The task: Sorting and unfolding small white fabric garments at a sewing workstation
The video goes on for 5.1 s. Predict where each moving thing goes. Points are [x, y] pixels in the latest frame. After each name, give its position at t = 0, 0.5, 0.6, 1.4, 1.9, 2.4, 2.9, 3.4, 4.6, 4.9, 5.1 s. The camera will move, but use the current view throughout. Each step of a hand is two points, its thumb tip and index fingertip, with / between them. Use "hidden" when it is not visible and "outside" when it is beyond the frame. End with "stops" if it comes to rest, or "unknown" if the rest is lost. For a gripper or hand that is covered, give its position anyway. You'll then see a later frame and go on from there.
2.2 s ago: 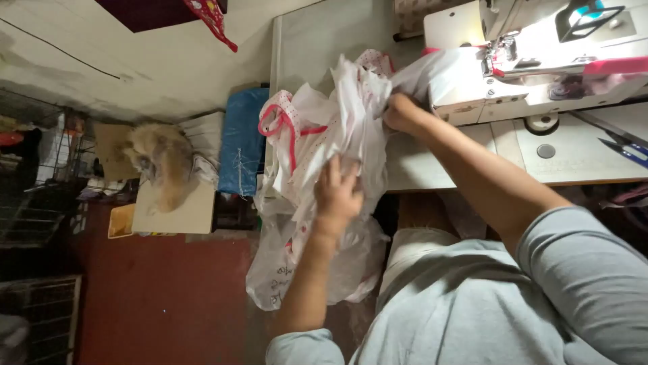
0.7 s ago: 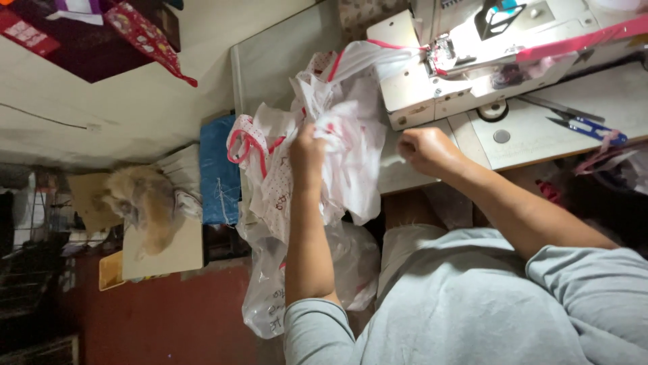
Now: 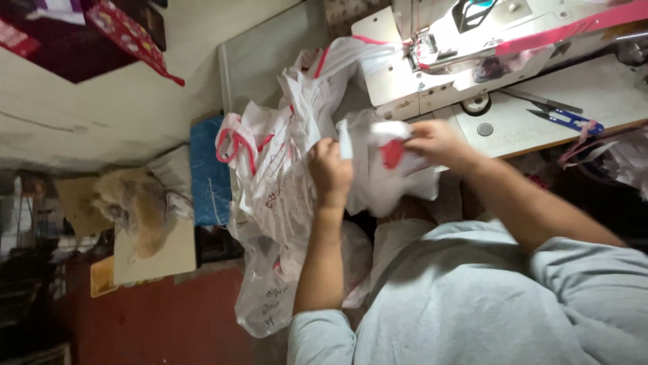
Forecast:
white Hello Kitty garment: [383, 164] [369, 181] [368, 181] [389, 165] [410, 156] [428, 158] [433, 133] [403, 103] [412, 111] [406, 120] [404, 115]
left hand: [341, 155]/[340, 152] [266, 159]/[272, 136] [292, 168]/[286, 147] [352, 42]/[342, 26] [409, 99]/[400, 96] [419, 100]/[415, 79] [417, 106]/[403, 97] [368, 108]/[355, 90] [417, 175]/[417, 158] [396, 179]/[409, 166] [384, 164]/[396, 152]
right hand: [404, 147]/[404, 143] [477, 114]/[465, 88] [442, 126]/[435, 109] [394, 151]/[392, 144] [433, 151]/[435, 158] [459, 149]/[456, 153] [456, 143]/[455, 149] [449, 141]/[451, 151] [448, 98]/[445, 97] [442, 123]/[439, 132] [447, 128]/[441, 134]

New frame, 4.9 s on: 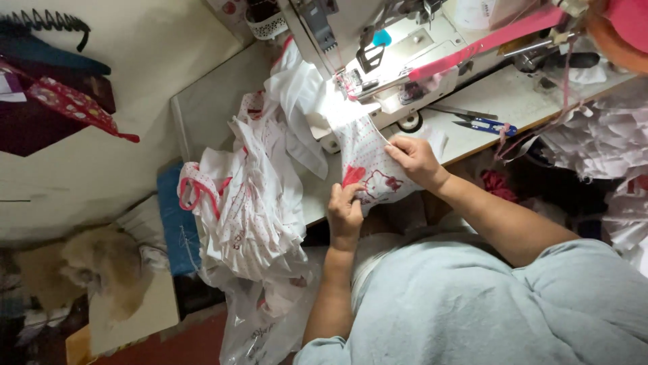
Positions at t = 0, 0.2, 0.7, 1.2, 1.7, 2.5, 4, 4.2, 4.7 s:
white Hello Kitty garment: [354, 147] [349, 143] [328, 117] [292, 88] [286, 94] [337, 192] [380, 160] [367, 155] [344, 130]
left hand: [356, 202]/[365, 189] [342, 191]/[350, 179] [305, 119]/[307, 108] [327, 103]/[317, 85] [289, 119]/[288, 115] [375, 203]/[374, 194] [359, 136]/[351, 123] [338, 127]/[334, 106] [340, 132]/[306, 110]
right hand: [386, 145]/[386, 154] [391, 150]/[388, 156] [380, 145]/[379, 149] [360, 119]/[353, 115] [364, 140]/[353, 131] [325, 181]/[303, 173] [406, 145]/[402, 149] [397, 155]/[391, 158] [383, 162]/[377, 162]

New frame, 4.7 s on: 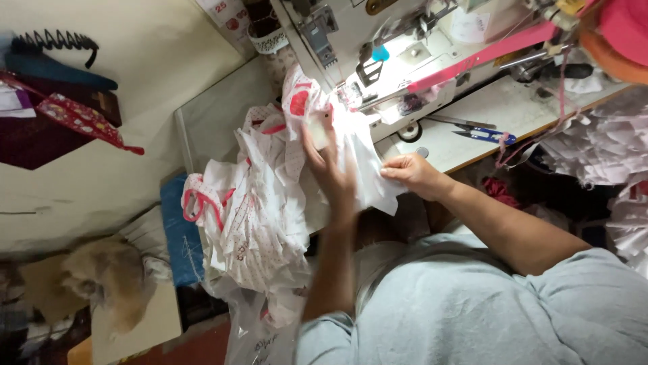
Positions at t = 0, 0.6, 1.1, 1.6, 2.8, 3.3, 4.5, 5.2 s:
white Hello Kitty garment: [346, 142] [321, 132] [297, 117] [274, 127] [290, 124] stops
white Hello Kitty garment: hidden hidden [247, 238] [253, 195] [322, 218] [285, 199] [317, 230] [345, 180]
left hand: [342, 144]/[309, 123] [312, 151]/[321, 140] [297, 129]/[285, 102] [236, 213]/[236, 196] [306, 195]/[298, 172] [196, 216]/[202, 198] [305, 224]/[304, 205] [320, 128]/[322, 120]
right hand: [385, 172]/[379, 172] [371, 135]/[361, 129] [340, 135]/[337, 127] [304, 146]/[300, 139] [322, 184]/[327, 184] [373, 154]/[368, 159] [384, 232]/[370, 216] [383, 203]/[380, 198]

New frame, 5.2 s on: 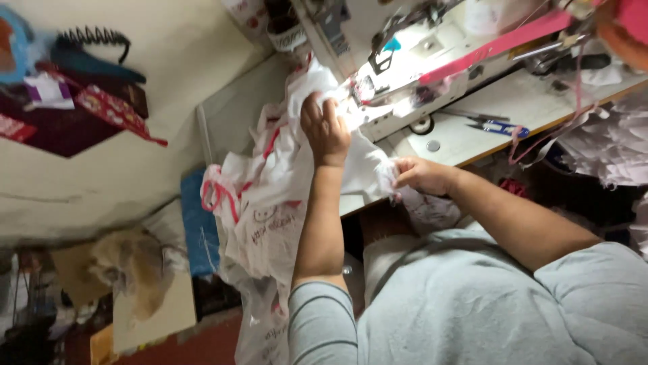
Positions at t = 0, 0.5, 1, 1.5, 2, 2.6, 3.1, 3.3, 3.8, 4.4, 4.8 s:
white Hello Kitty garment: [354, 162] [354, 158] [335, 144] [354, 135] [360, 128] [387, 154] [369, 145] [368, 153] [349, 126] [322, 103] [306, 87]
left hand: [332, 114]/[335, 106] [360, 130]/[352, 113] [372, 121]/[360, 102] [333, 173]/[324, 159] [320, 118]/[307, 106] [368, 196]/[374, 199] [368, 196]/[376, 187] [352, 190]/[361, 180] [320, 108]/[322, 102] [345, 113]/[340, 91] [328, 90]/[325, 75]
right hand: [393, 189]/[389, 184] [394, 163]/[390, 159] [415, 153]/[414, 154] [406, 159]/[404, 163] [381, 140]/[384, 145] [484, 125]/[481, 129] [390, 140]/[391, 147] [396, 149]/[396, 156] [385, 139]/[385, 142] [382, 133]/[376, 114] [374, 126]/[366, 118]

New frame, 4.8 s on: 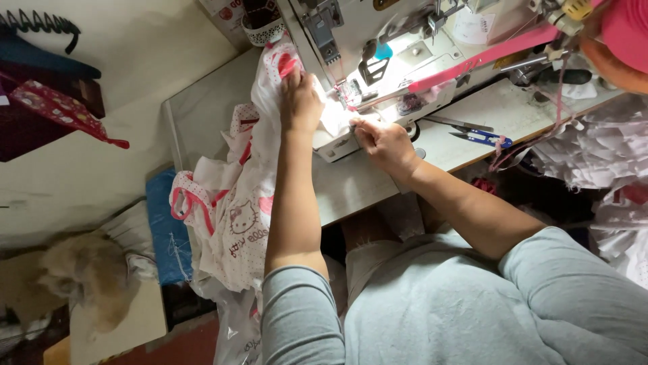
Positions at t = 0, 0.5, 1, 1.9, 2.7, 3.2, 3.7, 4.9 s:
white Hello Kitty garment: [289, 86] [307, 139] [402, 155] [342, 173] [359, 163] [364, 152] [365, 148] [335, 128]
left hand: [312, 89]/[309, 74] [316, 177]/[321, 174] [389, 234]/[392, 228] [351, 136]/[359, 118] [349, 123]/[336, 102] [344, 132]/[334, 108] [342, 112]/[337, 92] [349, 141]/[341, 124]
right hand: [361, 131]/[353, 122] [365, 146]/[350, 148] [461, 112]/[486, 121] [350, 176]/[355, 177] [387, 156]/[382, 155] [394, 140]/[390, 143] [395, 129]/[396, 129] [383, 158]/[381, 163]

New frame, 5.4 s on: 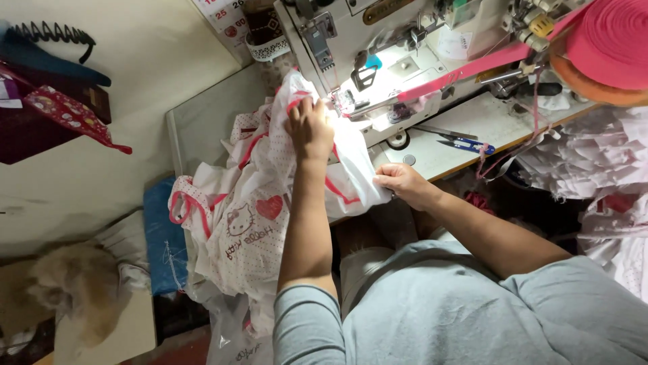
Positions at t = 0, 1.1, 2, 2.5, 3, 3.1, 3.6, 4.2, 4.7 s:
white Hello Kitty garment: [339, 152] [301, 117] [275, 85] stops
white Hello Kitty garment: [251, 221] [251, 221] [251, 194] [304, 233] [346, 190] [347, 195] [358, 195] [343, 166] [346, 169]
left hand: [325, 114]/[322, 104] [296, 130]/[294, 112] [224, 177]/[224, 172] [213, 192]/[206, 168] [320, 124]/[323, 118] [336, 143]/[341, 140] [346, 139]/[336, 121] [315, 171]/[303, 159] [356, 222]/[348, 209]
right hand: [375, 179]/[374, 184] [353, 131]/[351, 126] [326, 192]/[309, 166] [337, 199]/[316, 191] [359, 180]/[354, 176] [356, 172]/[357, 175] [379, 172]/[378, 177] [371, 169]/[367, 172] [355, 148]/[352, 149]

